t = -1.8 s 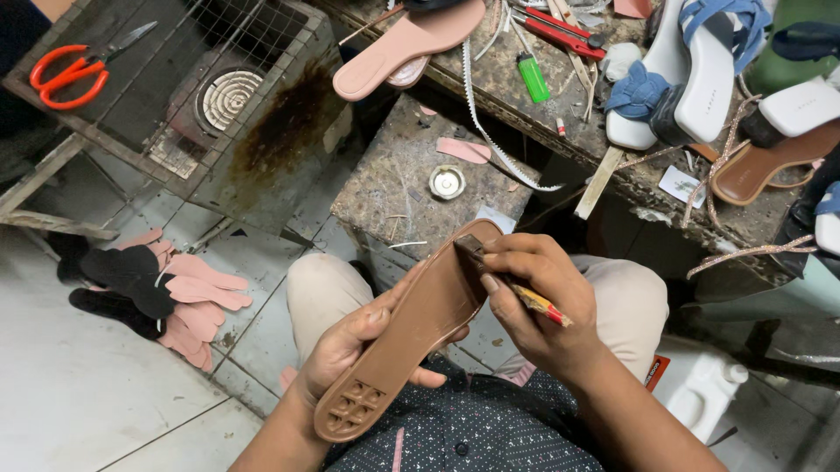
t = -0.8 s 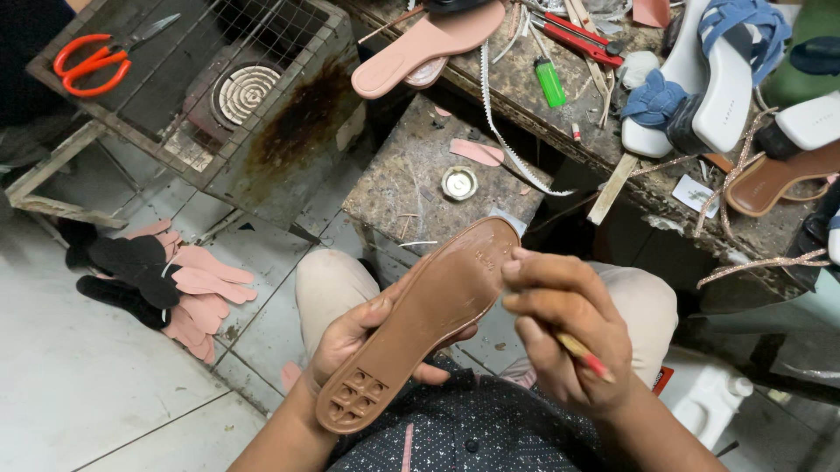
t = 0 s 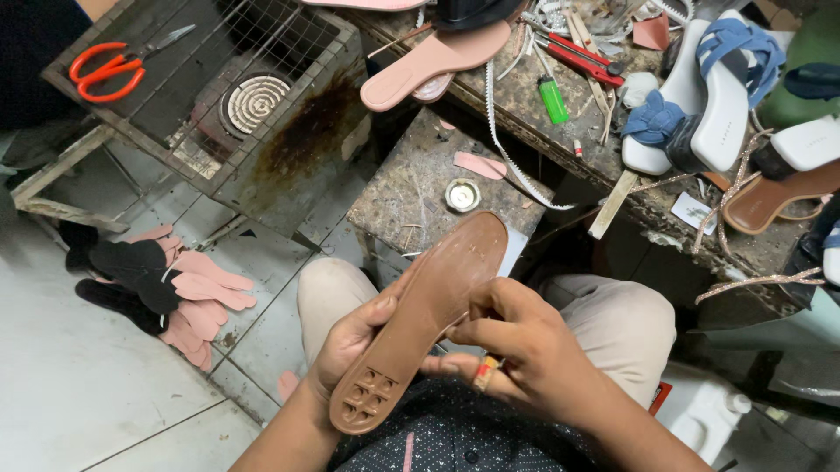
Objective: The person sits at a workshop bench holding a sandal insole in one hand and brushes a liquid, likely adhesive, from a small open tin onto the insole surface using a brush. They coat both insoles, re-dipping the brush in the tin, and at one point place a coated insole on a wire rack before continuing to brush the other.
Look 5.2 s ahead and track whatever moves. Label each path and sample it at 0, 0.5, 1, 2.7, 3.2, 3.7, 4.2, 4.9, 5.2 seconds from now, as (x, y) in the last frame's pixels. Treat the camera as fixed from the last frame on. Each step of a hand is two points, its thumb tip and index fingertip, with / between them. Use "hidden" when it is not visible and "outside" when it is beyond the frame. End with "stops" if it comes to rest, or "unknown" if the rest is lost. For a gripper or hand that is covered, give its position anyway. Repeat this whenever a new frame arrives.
brown sandal sole: (419, 319) (433, 199) (523, 174) outside outside outside hidden hidden hidden
glue brush with red-tipped wooden handle: (487, 370) (511, 349) hidden hidden outside outside outside (624, 273) (643, 271)
left hand: (390, 299)/(432, 258) (431, 242)/(388, 150) (463, 250)/(447, 157) unknown
right hand: (453, 360)/(453, 320) (464, 384)/(488, 264) (554, 349)/(560, 262) outside outside outside outside (685, 241)/(617, 245) (712, 239)/(643, 242)

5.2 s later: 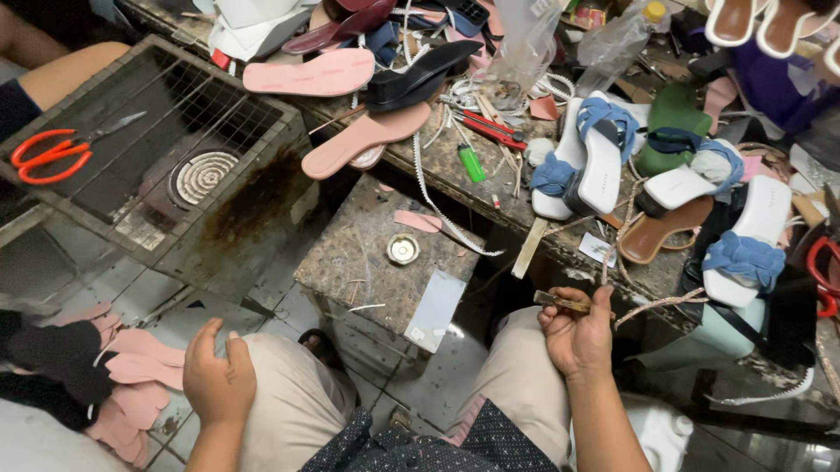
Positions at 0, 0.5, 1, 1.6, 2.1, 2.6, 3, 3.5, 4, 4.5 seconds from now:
glue brush with red-tipped wooden handle: (568, 304) (833, 441) hidden hidden hidden hidden hidden hidden hidden hidden
stack of brown sandal soles: outside outside outside outside hidden hidden hidden outside outside (395, 297)
left hand: (233, 318)/(215, 301) (255, 323)/(232, 303) (289, 295)/(269, 272) (288, 295)/(265, 265) (282, 319)/(249, 293) (309, 304)/(280, 278) (311, 307)/(285, 273) (321, 287)/(299, 260) (314, 309)/(295, 279) (406, 351)/(398, 298)
right hand: (618, 270)/(564, 278) (809, 390)/(813, 372) (837, 291)/outside (801, 282)/outside unknown

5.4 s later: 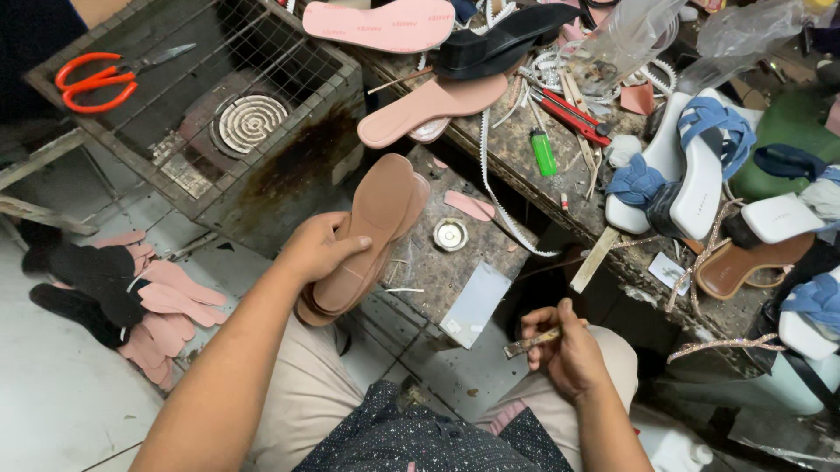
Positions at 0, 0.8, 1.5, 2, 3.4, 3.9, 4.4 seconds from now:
glue brush with red-tipped wooden handle: (538, 341) (537, 327) (518, 298) (514, 263) (475, 226) (526, 241) (506, 319)
brown sandal sole: (366, 233) (353, 246) (304, 312) (254, 340) (327, 366) (357, 357) (387, 373)
left hand: (374, 241)/(365, 216) (335, 305)/(320, 274) (266, 384)/(338, 312) (179, 337)/(277, 272) (290, 307)/(353, 278) (330, 290)/(386, 260) (378, 302)/(426, 265)
right hand: (569, 294)/(530, 318) (521, 326)/(516, 323) (514, 299)/(500, 293) (508, 262)/(497, 260) (463, 236)/(468, 227) (511, 245)/(504, 235) (483, 321)/(484, 294)

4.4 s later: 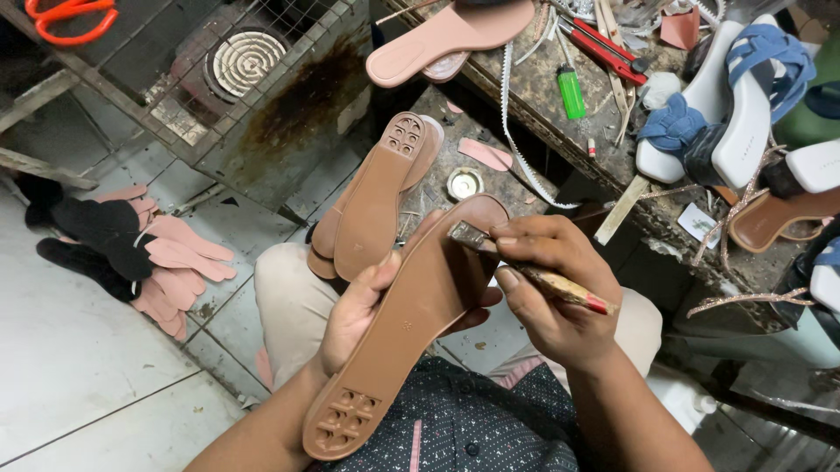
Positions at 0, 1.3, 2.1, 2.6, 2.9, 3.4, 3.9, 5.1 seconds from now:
glue brush with red-tipped wooden handle: (532, 270) (528, 280) (530, 277) (519, 283) (506, 291) (507, 312) (479, 311) (452, 363)
left hand: (394, 253)/(444, 215) (395, 255)/(446, 222) (393, 262)/(446, 223) (393, 267)/(446, 226) (393, 265)/(442, 232) stops
right hand: (505, 272)/(509, 243) (496, 273)/(502, 249) (500, 268)/(505, 247) (487, 273)/(494, 249) (474, 282)/(483, 259) (472, 304)/(476, 280) (452, 303)/(461, 278) (427, 346)/(423, 318)

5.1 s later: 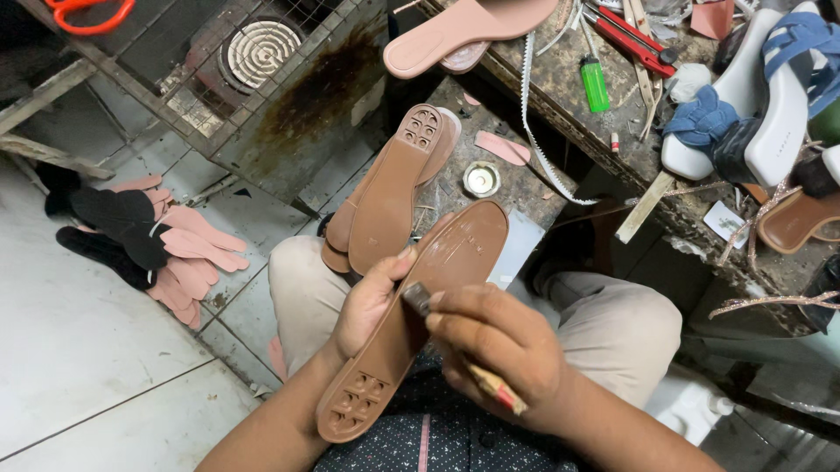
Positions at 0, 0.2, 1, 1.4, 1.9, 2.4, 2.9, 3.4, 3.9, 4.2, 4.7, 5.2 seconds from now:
glue brush with red-tipped wooden handle: (470, 363) (547, 379) (455, 342) (550, 191) (505, 172) (508, 172) (553, 192) (539, 274) (537, 275) (543, 270) (510, 317) (524, 276)
brown sandal sole: (412, 319) (413, 318) (415, 320) (392, 303) (390, 289) (369, 256) (388, 249) (448, 280) stops
left hand: (406, 254)/(455, 233) (408, 259)/(460, 227) (403, 256)/(450, 245) (346, 270)/(411, 242) (344, 306)/(400, 286) (323, 283)/(368, 251) (334, 258)/(389, 246) (389, 279)/(441, 241) (388, 286)/(440, 246) (392, 292)/(441, 251) (395, 284)/(439, 244) (399, 284)/(440, 246)
right hand: (444, 344)/(441, 317) (486, 328)/(480, 306) (443, 362)/(454, 274) (533, 198)/(530, 175) (490, 182)/(499, 170) (493, 179)/(502, 169) (535, 202)/(533, 190) (511, 281)/(513, 256) (510, 273)/(513, 251) (513, 270)/(520, 242) (482, 320)/(481, 288) (490, 276)/(498, 254)

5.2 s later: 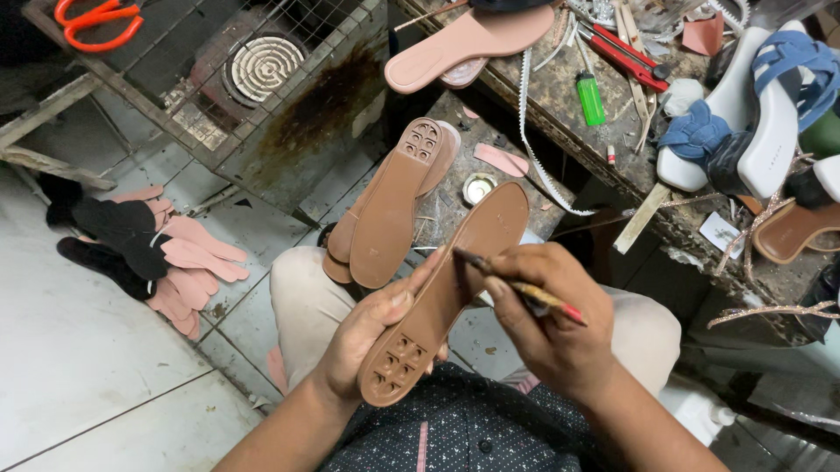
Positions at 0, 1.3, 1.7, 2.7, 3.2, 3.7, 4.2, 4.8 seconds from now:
glue brush with red-tipped wooden handle: (524, 287) (569, 367) (523, 300) (565, 211) (505, 185) (512, 193) (587, 219) (525, 314)
brown sandal sole: (442, 292) (454, 284) (447, 289) (427, 313) (421, 288) (351, 255) (419, 251) (478, 261)
left hand: (400, 295)/(440, 257) (395, 284)/(451, 245) (391, 289)/(441, 254) (394, 291)/(434, 290) (420, 343)/(395, 265) (359, 323)/(303, 261) (410, 320)/(373, 251) (462, 345)/(437, 258)
right hand: (490, 287)/(497, 266) (519, 349)/(521, 330) (506, 294)/(507, 256) (543, 208)/(543, 200) (490, 194)/(499, 186) (494, 198)/(499, 187) (559, 226)/(556, 211) (485, 315)/(490, 292)

